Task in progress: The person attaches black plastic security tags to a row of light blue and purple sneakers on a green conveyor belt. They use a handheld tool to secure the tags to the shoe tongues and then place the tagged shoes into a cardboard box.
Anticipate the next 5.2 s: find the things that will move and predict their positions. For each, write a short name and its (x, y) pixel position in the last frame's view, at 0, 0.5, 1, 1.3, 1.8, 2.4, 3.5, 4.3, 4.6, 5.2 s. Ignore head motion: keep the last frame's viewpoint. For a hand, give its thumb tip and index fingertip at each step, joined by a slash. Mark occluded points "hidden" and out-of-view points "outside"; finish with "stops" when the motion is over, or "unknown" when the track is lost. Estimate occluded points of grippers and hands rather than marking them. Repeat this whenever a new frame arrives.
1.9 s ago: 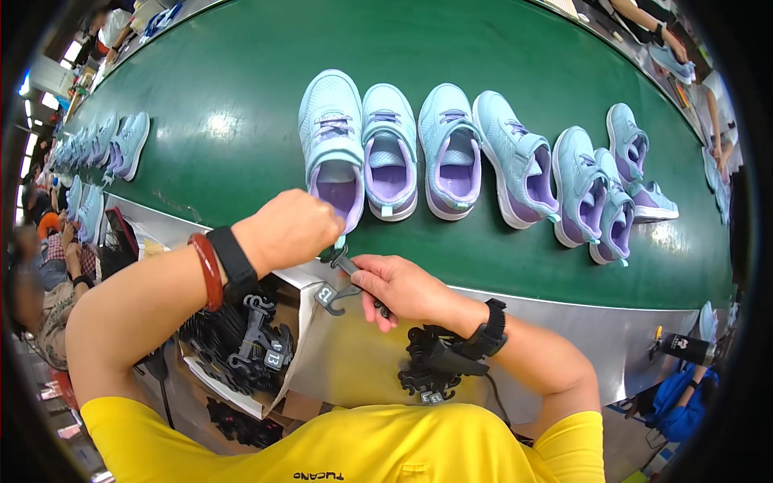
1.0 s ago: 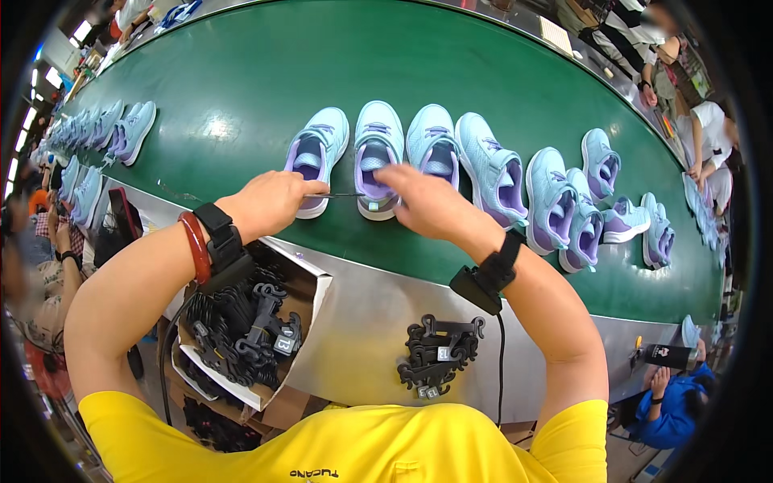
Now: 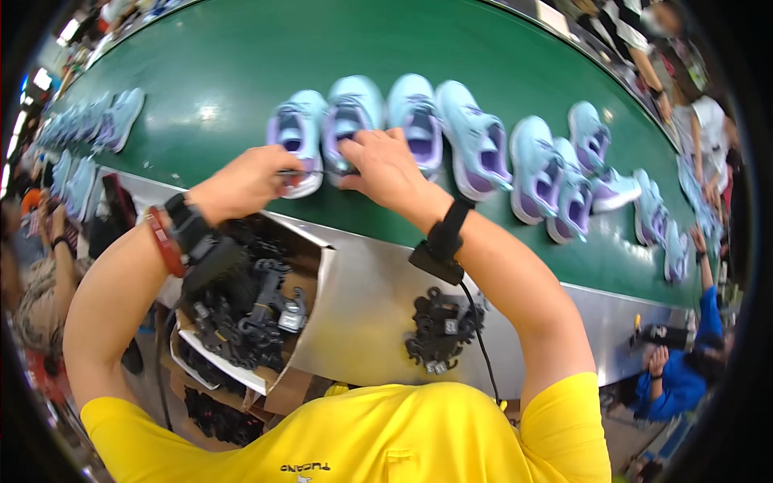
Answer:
light blue and purple sneaker: (297, 138) (257, 125) stops
light blue and purple sneaker: (353, 123) (308, 119) stops
light blue and purple sneaker: (414, 123) (414, 123) (414, 123) (414, 123) (377, 119) (375, 106) (369, 106) (388, 106) (375, 113) (374, 116)
light blue and purple sneaker: (472, 139) (472, 139) (472, 139) (472, 139) (472, 139) (472, 139) (472, 139) (472, 139) (432, 118) (452, 101)
black plastic hanger tag: hidden hidden hidden hidden (449, 312) (456, 258) (391, 197) (400, 169) (401, 162) (402, 155)
right hand: (348, 186)/(344, 160) (620, 205)/(617, 190) (725, 170)/(722, 169) (465, 283)/(463, 264) (457, 329)/(455, 306) (467, 262)/(473, 260) (390, 187)/(385, 201) (424, 157)/(421, 178) (450, 168)/(450, 154) (439, 156)/(447, 148)

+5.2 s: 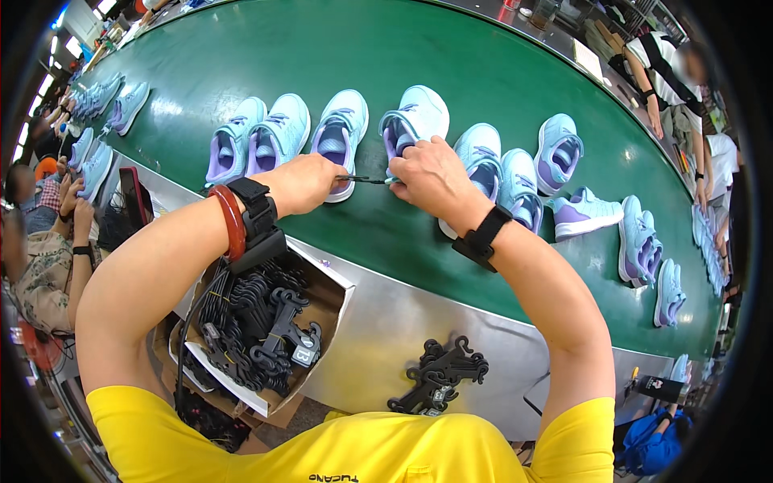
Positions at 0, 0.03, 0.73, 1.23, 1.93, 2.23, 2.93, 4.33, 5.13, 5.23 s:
light blue and purple sneaker: (338, 141) (339, 141) (362, 120) stops
light blue and purple sneaker: (477, 167) (477, 167) (477, 167) (461, 175) (439, 171) (443, 173) (478, 180) (455, 172) stops
light blue and purple sneaker: (557, 153) (557, 153) (557, 153) (557, 153) (557, 153) (557, 153) (557, 153) (560, 151) (540, 159) (547, 184)
light blue and purple sneaker: (585, 214) (585, 214) (585, 214) (585, 214) (585, 214) (585, 214) (585, 214) (585, 214) (603, 252) (600, 247)
black plastic hanger tag: hidden hidden hidden (470, 370) (484, 281) (483, 280) (502, 269) (480, 245) stops
left hand: (332, 185)/(336, 185) (332, 185)/(337, 185) (359, 178)/(396, 169) (434, 212)/(451, 198) (430, 248)/(437, 238) (438, 244)/(437, 241) (444, 257)/(483, 235) (437, 197)/(469, 190) (524, 199)/(531, 197) (530, 227)/(539, 223)
right hand: (396, 184)/(405, 177) (395, 185)/(404, 177) (466, 288)/(465, 280) (468, 367)/(466, 356) (482, 288)/(474, 264) (478, 291)/(468, 266) (505, 250)/(489, 256) (540, 201)/(548, 189) (592, 308)/(595, 304) (592, 301)/(596, 294)

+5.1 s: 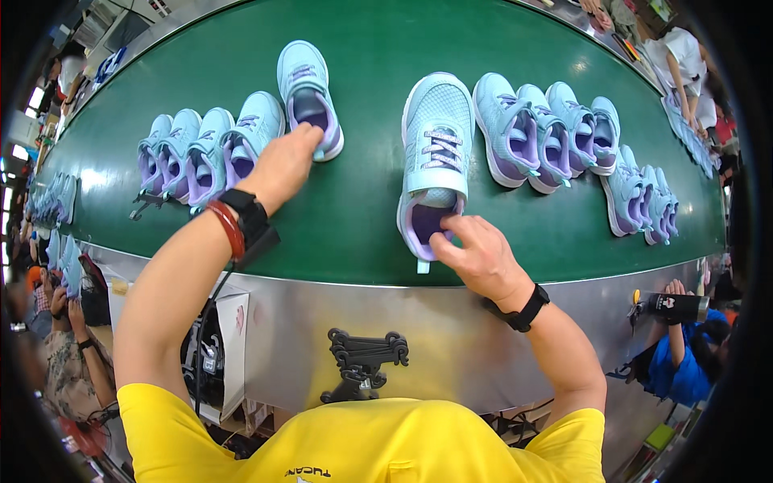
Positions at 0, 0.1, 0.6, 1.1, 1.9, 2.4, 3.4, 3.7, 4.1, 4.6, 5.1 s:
light blue and purple sneaker: (309, 99) (320, 121) (345, 163) (336, 161) (342, 159) (332, 160) (329, 143) stops
light blue and purple sneaker: (435, 163) (433, 159) (429, 157) (429, 157) (429, 157) (428, 151) (397, 145) stops
light blue and purple sneaker: (504, 129) (504, 129) (504, 129) (504, 129) (504, 129) (504, 129) (504, 129) (504, 129) (509, 133) (505, 121) (478, 119)
black plastic hanger tag: hidden hidden (379, 352) (393, 310) (385, 261) (380, 214) (370, 220) stops
black plastic hanger tag: hidden hidden hidden hidden hidden hidden hidden hidden (482, 326) (542, 246) (526, 221)
left hand: (305, 149)/(315, 142) (317, 175)/(328, 166) (346, 215)/(352, 196) (354, 244)/(360, 236) (350, 223)/(361, 202) (339, 225)/(363, 206) (307, 205)/(349, 166) (437, 218)/(463, 204) (497, 196)/(519, 172) (492, 183)/(502, 177) (493, 193)/(500, 188)
right hand: (448, 244)/(442, 238) (447, 233)/(442, 223) (399, 355)/(395, 338) (418, 318)/(422, 311) (403, 252)/(388, 243) (429, 214)/(432, 193) (429, 354)/(410, 334) (433, 400)/(411, 381) (478, 373)/(470, 363) (549, 247)/(538, 253) (534, 217)/(522, 223)

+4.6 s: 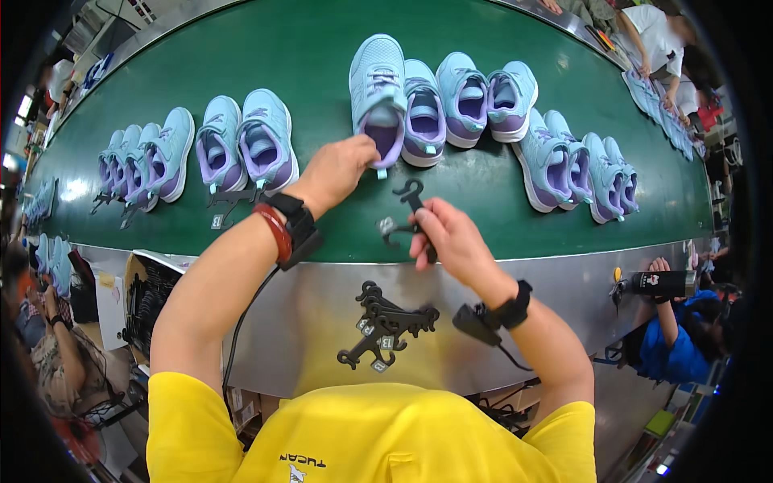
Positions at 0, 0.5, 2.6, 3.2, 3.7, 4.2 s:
light blue and purple sneaker: (379, 103) (344, 106) (354, 101) (357, 121) (355, 123) (345, 123)
light blue and purple sneaker: (422, 114) (422, 114) (422, 114) (418, 107) (421, 105) (412, 129)
black plastic hanger tag: (411, 220) (402, 196) (398, 202) (391, 160) (388, 162) (384, 185)
left hand: (362, 163)/(373, 156) (362, 172)/(368, 166) (352, 162)/(367, 146) (341, 178)/(370, 156) (344, 179)/(370, 157) (316, 175)/(356, 146)
right hand: (416, 220)/(409, 229) (408, 192)/(399, 200) (397, 191)/(394, 204) (417, 157)/(424, 143) (414, 159)/(425, 146) (440, 185)/(436, 163)

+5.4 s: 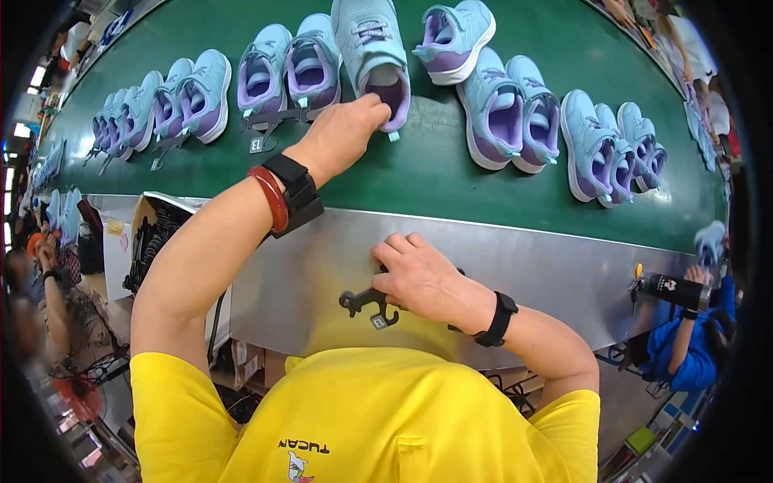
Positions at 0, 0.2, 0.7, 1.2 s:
light blue and purple sneaker: (373, 63) (357, 60) (347, 60) (347, 58)
black plastic hanger tag: (370, 302) (376, 297) (414, 159) (419, 150)
right hand: (393, 301)/(387, 287) (395, 274)/(399, 268) (428, 168)/(418, 148) (434, 159)/(424, 140)

